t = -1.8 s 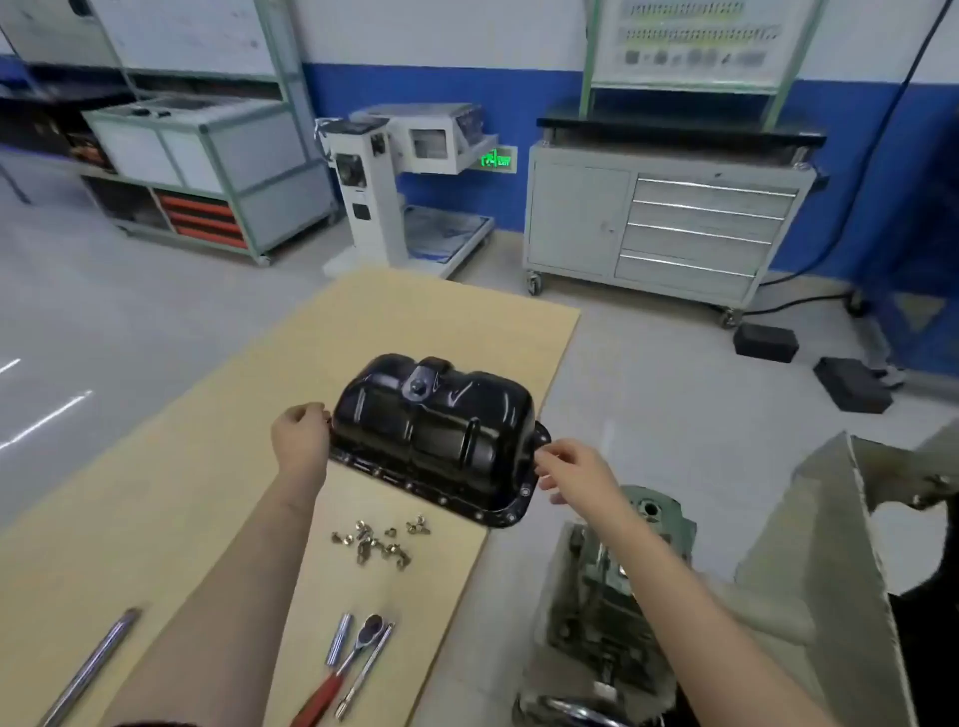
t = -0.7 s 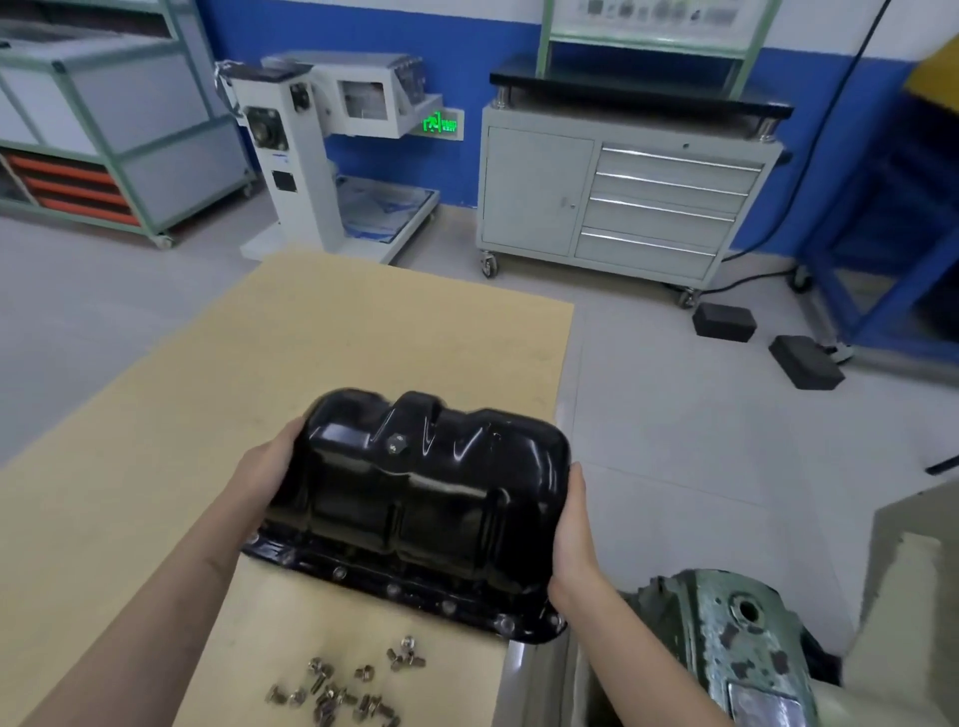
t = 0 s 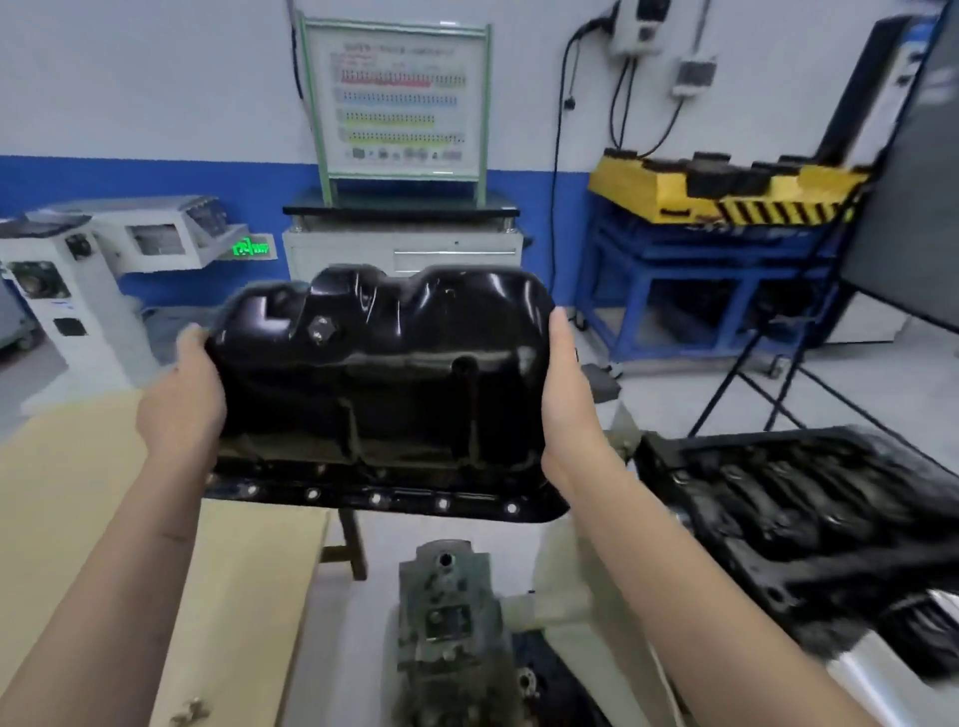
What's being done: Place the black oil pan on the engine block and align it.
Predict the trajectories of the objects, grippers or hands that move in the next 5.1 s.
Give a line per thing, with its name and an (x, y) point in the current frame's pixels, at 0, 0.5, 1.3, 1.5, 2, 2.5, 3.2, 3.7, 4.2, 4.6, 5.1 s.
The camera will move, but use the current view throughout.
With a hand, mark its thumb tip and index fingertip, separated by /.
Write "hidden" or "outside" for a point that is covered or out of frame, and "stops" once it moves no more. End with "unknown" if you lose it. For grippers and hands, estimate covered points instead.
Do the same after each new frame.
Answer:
black oil pan: (382, 393) (799, 412) (860, 459) (845, 466) (811, 463) (825, 460) (812, 460) (814, 459) (831, 457) (861, 456) (876, 457)
left hand: (181, 334)/(196, 360) (630, 320)/(576, 360) (734, 403)/(694, 432) (710, 423)/(696, 465) (679, 515)/(660, 504) (682, 498)/(660, 505) (680, 513)/(668, 514) (674, 506)/(659, 518) (679, 506)/(660, 507) (882, 563)/(852, 555) (832, 570)/(791, 569)
right hand: (547, 311)/(522, 328) outside/(937, 355) outside/(931, 399) outside/(893, 409) outside outside outside outside outside (955, 555)/(947, 542) outside/(945, 549)

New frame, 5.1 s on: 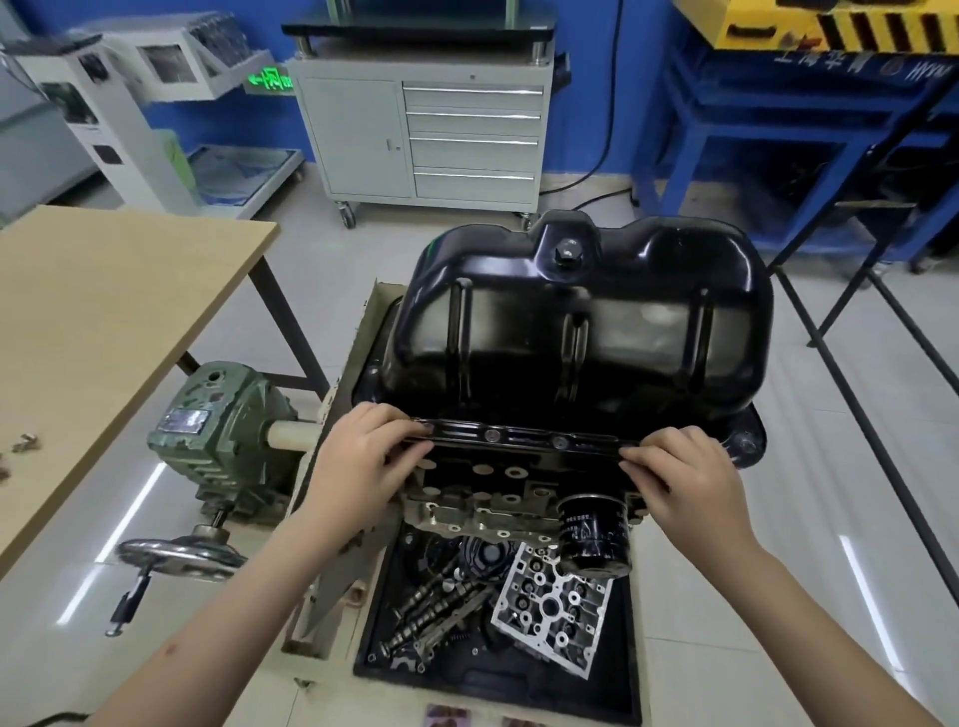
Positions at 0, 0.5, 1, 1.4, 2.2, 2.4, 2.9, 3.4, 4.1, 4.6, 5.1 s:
black oil pan: (574, 337) (586, 332) (594, 328) (593, 330) (546, 332) (533, 334) (486, 339) (468, 339) (493, 333) (510, 331) (601, 342)
left hand: (430, 438)/(419, 433) (407, 444)/(397, 436) (411, 439)/(394, 429) (413, 438)/(403, 428) (537, 468)/(537, 449) (553, 460)/(555, 445) (581, 438)/(548, 439) (592, 440)/(551, 441) (570, 451)/(551, 446) (555, 481)/(556, 460) (401, 382)/(407, 378)
right hand: (625, 452)/(627, 453) (629, 457)/(634, 456) (627, 451)/(635, 455) (632, 449)/(642, 455) (629, 464)/(643, 454) (625, 465)/(642, 460) (795, 426)/(773, 434) (726, 398)/(748, 412) (753, 426)/(728, 427) (763, 446)/(746, 427) (521, 346)/(502, 346)

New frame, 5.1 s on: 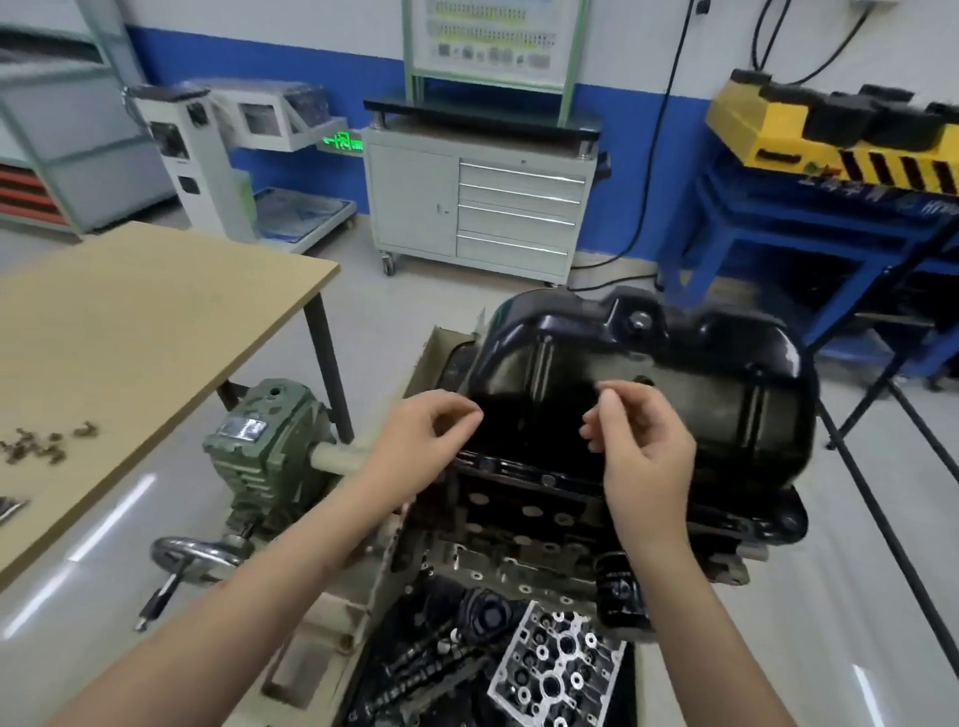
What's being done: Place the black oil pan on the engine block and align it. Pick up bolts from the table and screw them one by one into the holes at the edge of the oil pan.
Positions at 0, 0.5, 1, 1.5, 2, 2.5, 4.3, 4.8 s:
bunch of silver bolts: (40, 444) (40, 444) (40, 444) (45, 454) (37, 453) (45, 449) hidden (395, 461)
left hand: (477, 414)/(481, 411) (85, 417)/(94, 428) outside (40, 454)/outside (38, 447)/(23, 421) (41, 440)/(40, 433) unknown
right hand: (600, 394)/(588, 391) (182, 375)/(160, 370) (72, 459)/(110, 435) (28, 452)/(90, 410) (53, 482)/(56, 460) (61, 445)/(64, 441) (137, 324)/(152, 329) (389, 455)/(399, 436)

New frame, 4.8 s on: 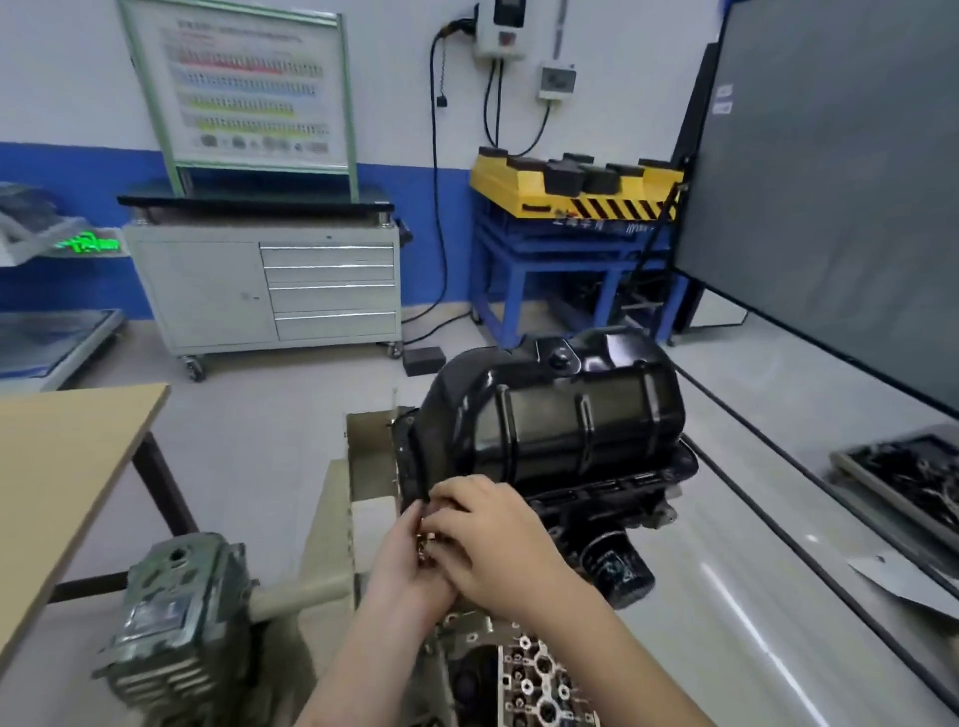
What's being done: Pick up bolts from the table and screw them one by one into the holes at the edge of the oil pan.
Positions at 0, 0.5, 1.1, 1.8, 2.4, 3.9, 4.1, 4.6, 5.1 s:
bunch of silver bolts: (426, 546) (456, 591) hidden hidden (388, 532) (384, 520) (384, 519) stops
single silver bolt: hidden (554, 493) (480, 497) (467, 506) (451, 512) (493, 494) (577, 483) (549, 505) (529, 502)
right hand: (430, 540)/(423, 520) (542, 501)/(549, 488) (475, 502)/(481, 490) (471, 503)/(465, 492) (453, 506)/(451, 495) (502, 491)/(495, 485) (588, 485)/(580, 480) (547, 504)/(529, 496) (525, 495)/(522, 493)

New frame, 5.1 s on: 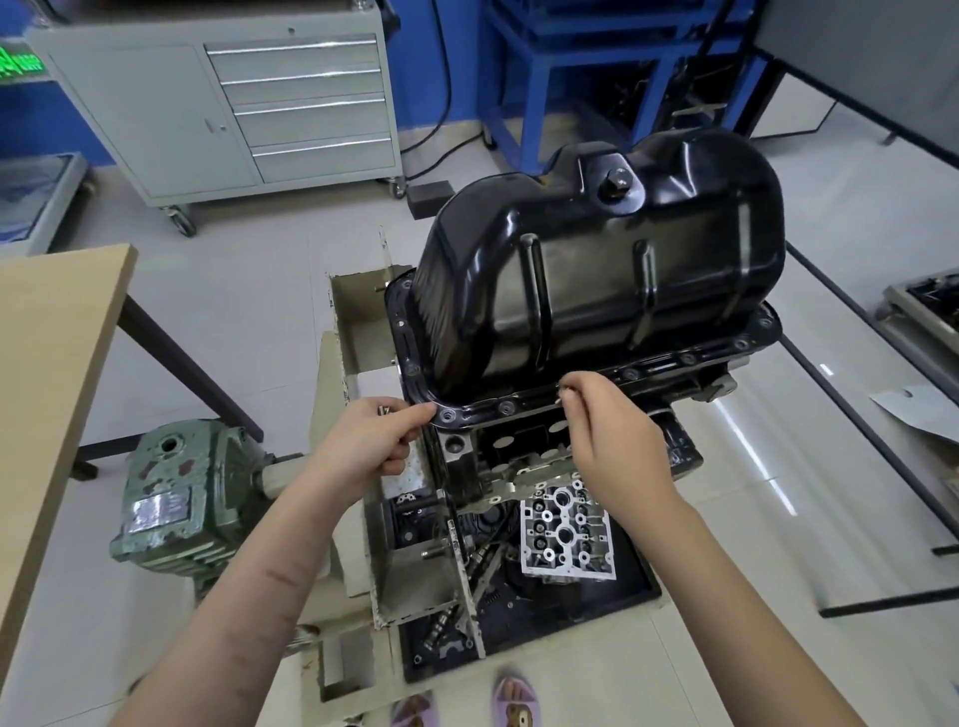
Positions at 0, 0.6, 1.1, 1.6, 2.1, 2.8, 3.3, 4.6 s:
bunch of silver bolts: (385, 411) (390, 411) (392, 414) (393, 411) (390, 411) (388, 408) (370, 400) (412, 415)
single silver bolt: (562, 393) (442, 407) (445, 411) (443, 409) (442, 408) (440, 408) hidden hidden
left hand: (436, 405)/(424, 422) (437, 404)/(425, 421) (439, 403)/(420, 425) (438, 408)/(406, 431) (442, 404)/(416, 426) (433, 396)/(407, 424) (399, 379)/(403, 408) (448, 409)/(453, 401)
right hand: (558, 386)/(552, 380) (452, 401)/(443, 387) (479, 452)/(463, 428) (455, 463)/(468, 434) (435, 391)/(444, 385) (454, 397)/(448, 389) (433, 388)/(447, 380) (457, 390)/(455, 380)

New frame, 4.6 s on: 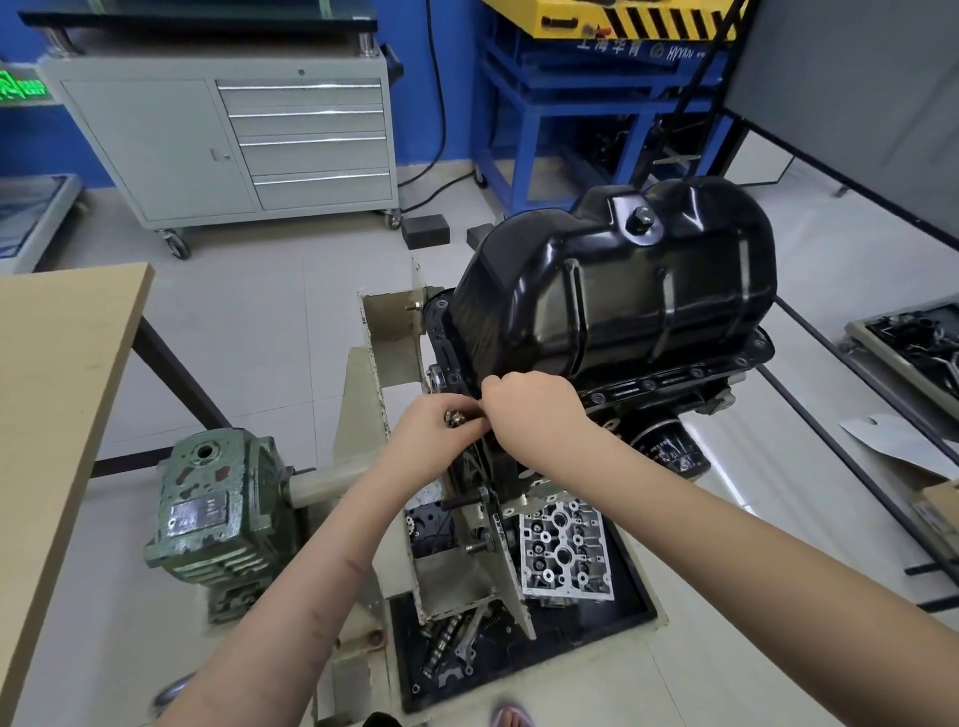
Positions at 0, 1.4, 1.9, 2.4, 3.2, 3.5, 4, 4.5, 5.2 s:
bunch of silver bolts: (454, 418) (448, 422) (450, 421) (446, 420) (436, 424) (436, 429) (438, 430) (442, 425) (457, 423)
single silver bolt: hidden hidden hidden hidden hidden (481, 409) hidden hidden (548, 402)
left hand: (488, 412)/(491, 407) (477, 415)/(489, 418) (482, 413)/(493, 414) (475, 413)/(488, 414) (437, 386)/(461, 398) (438, 394)/(459, 404) (437, 397)/(459, 408) (434, 383)/(470, 402) (458, 394)/(485, 404)
right hand: (498, 394)/(494, 387) (467, 399)/(481, 390) (478, 388)/(482, 380) (469, 395)/(482, 386) (471, 396)/(493, 391) (490, 400)/(485, 390) (479, 398)/(490, 388) (485, 400)/(477, 392) (549, 394)/(546, 390)

